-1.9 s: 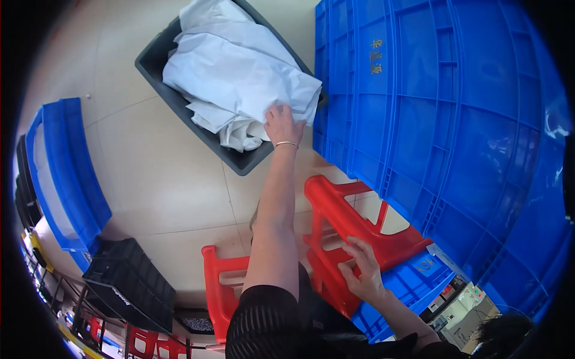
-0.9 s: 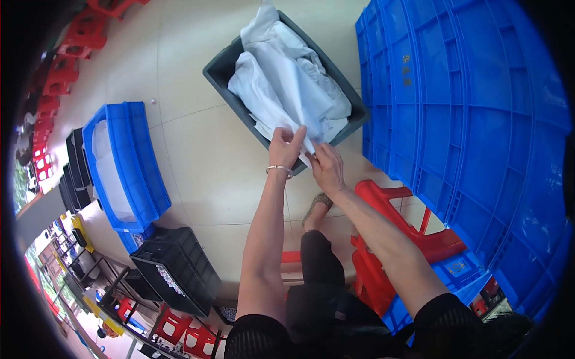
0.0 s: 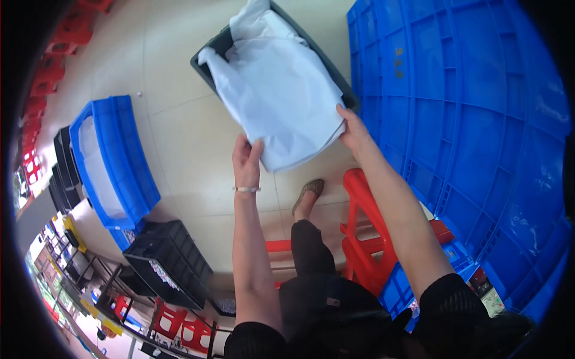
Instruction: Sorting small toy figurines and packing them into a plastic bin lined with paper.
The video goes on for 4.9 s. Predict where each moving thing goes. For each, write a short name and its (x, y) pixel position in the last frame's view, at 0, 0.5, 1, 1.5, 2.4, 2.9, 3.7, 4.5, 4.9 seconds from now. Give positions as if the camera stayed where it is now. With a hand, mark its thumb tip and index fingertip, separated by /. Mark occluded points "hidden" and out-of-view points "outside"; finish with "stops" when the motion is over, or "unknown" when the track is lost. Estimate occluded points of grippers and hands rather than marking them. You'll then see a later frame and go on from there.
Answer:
white paper sheet: (280, 106) (285, 94) (283, 93) (281, 87) (282, 88) (280, 93) (279, 86) (279, 83) (281, 82)
stack of white paper sheets: (280, 106) (284, 103) (299, 93) (302, 87) (303, 90) (301, 92) (301, 86) stops
left hand: (257, 143)/(255, 137) (278, 152)/(274, 144) (306, 118)/(295, 115) (294, 111)/(297, 107) (310, 119)/(300, 111) (304, 117)/(304, 113) (304, 101)/(299, 97) (301, 98)/(292, 90) (297, 98)/(298, 92)
right hand: (335, 104)/(332, 101) (323, 100)/(321, 96) (313, 129)/(309, 125) (316, 129)/(320, 116) (303, 113)/(306, 103) (312, 111)/(308, 107) (313, 110)/(309, 115) (317, 108)/(315, 116) (319, 102)/(316, 102)

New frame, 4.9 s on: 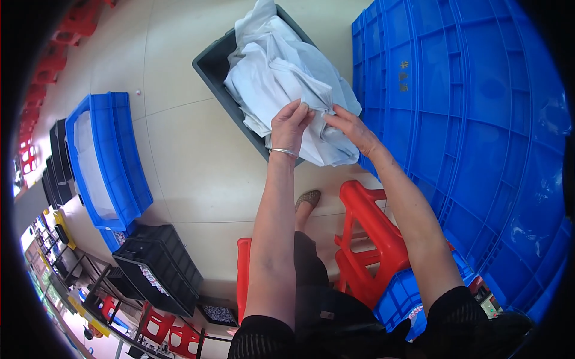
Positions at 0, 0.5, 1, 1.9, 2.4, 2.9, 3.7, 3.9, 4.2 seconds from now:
stack of white paper sheets: (308, 92) (309, 91) (307, 91) (298, 82) stops
left hand: (303, 106)/(303, 100) (305, 102)/(310, 96) (306, 103)/(307, 99) (335, 99)/(324, 100) (321, 93)/(316, 99) (321, 92)/(320, 101) (324, 89)/(324, 106) (321, 91)/(321, 107) (318, 93)/(320, 106)
right hand: (325, 111)/(320, 111) (319, 97)/(319, 102) (332, 92)/(337, 89) (334, 96)/(348, 82) (320, 110)/(330, 94) (328, 110)/(330, 100) (329, 105)/(341, 110) (324, 111)/(340, 115) (328, 104)/(341, 113)

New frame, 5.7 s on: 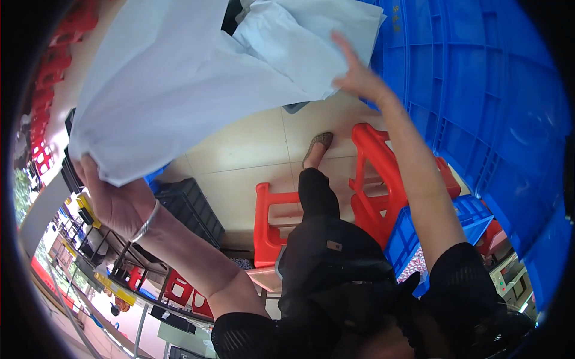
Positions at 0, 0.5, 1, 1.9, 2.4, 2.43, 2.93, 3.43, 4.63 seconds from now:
white paper sheet: (175, 90) (143, 118) hidden outside outside outside outside (386, 334) (371, 334)
stack of white paper sheets: (310, 45) (333, 64) stops
left hand: (87, 162)/(81, 139) (62, 223)/(51, 198) unknown
right hand: (340, 74)/(344, 33) (302, 100)/(293, 87) (286, 304)/(344, 300) outside outside outside outside outside/(440, 352) (426, 339)/(436, 338)

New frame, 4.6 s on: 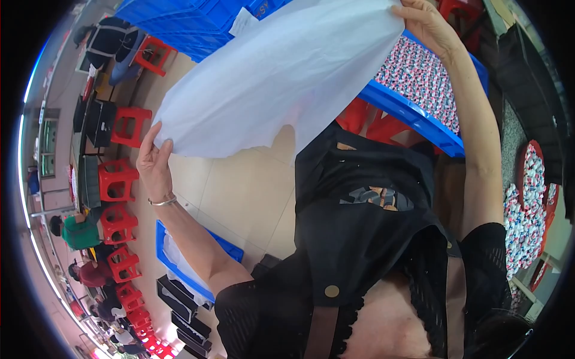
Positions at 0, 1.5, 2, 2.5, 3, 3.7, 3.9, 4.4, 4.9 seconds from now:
white paper sheet: (279, 81) (530, 175) (410, 52) (386, 51) (396, 61) (406, 58) (406, 51) (411, 62) (403, 62)
left hand: (170, 143)/(158, 125) (466, 152)/(469, 160) (340, 99)/(336, 97) (343, 26)/(344, 17) (327, 25)/(333, 20) (321, 32)/(330, 26) (315, 30)/(326, 25) (317, 31)/(328, 29) (322, 33)/(332, 32)

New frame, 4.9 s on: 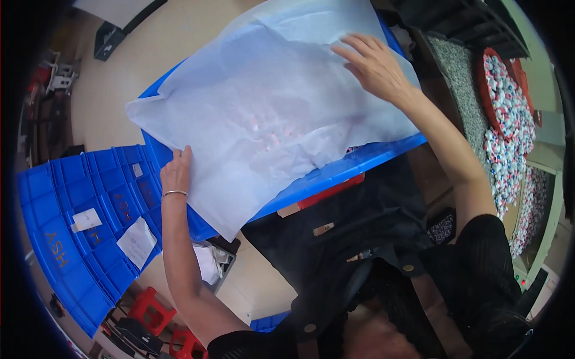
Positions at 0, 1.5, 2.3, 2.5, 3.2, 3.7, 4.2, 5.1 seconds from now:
white paper sheet: (274, 112) (275, 130) (281, 113) (282, 112) (277, 118) (285, 119) (294, 113) (278, 102)
left hand: (180, 162)/(184, 148) (197, 116)/(185, 103) (224, 205)/(216, 195) (223, 209)/(215, 201) (185, 113)/(173, 105) (187, 109)/(173, 100) (212, 129)/(209, 108) (367, 61)/(364, 46)
right hand: (352, 62)/(338, 41) (342, 52)/(337, 36) (390, 123)/(382, 119) (398, 127)/(392, 124) (345, 37)/(350, 26) (343, 41)/(349, 27) (379, 77)/(373, 63) (388, 136)/(386, 133)

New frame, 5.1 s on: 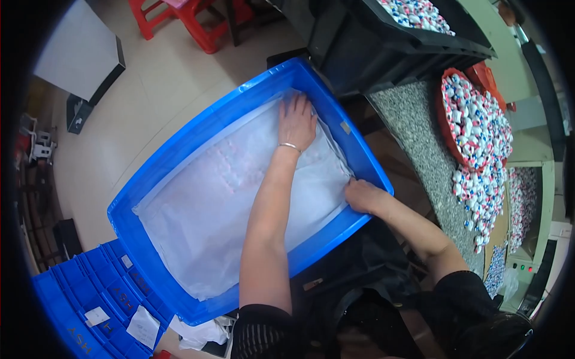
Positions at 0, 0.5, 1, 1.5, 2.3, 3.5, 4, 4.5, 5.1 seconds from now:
white paper sheet: (234, 193) (267, 186) stops
red plastic bowl: (467, 119) (467, 119) (453, 113) (457, 113) (463, 112) (308, 196) (266, 198) (242, 183) (200, 208)
bunch of small toy figurines: (469, 119) (469, 119) (457, 116) (459, 116) (467, 113) (311, 198) (277, 200) (273, 178) (289, 203)
left hand: (317, 121)/(311, 104) (319, 127)/(320, 115) (420, 72)/(400, 74) (408, 72)/(399, 79) (427, 79)/(427, 94) (235, 180)/(235, 165) (202, 188)/(196, 171) (185, 186)/(174, 170) (149, 202)/(139, 186)
right hand: (352, 195)/(350, 191) (346, 206)/(348, 207) (498, 161)/(497, 152) (477, 132)/(476, 138) (485, 120)/(479, 123) (341, 138)/(335, 135) (340, 136)/(336, 141) (335, 143)/(330, 142) (331, 142)/(326, 140)

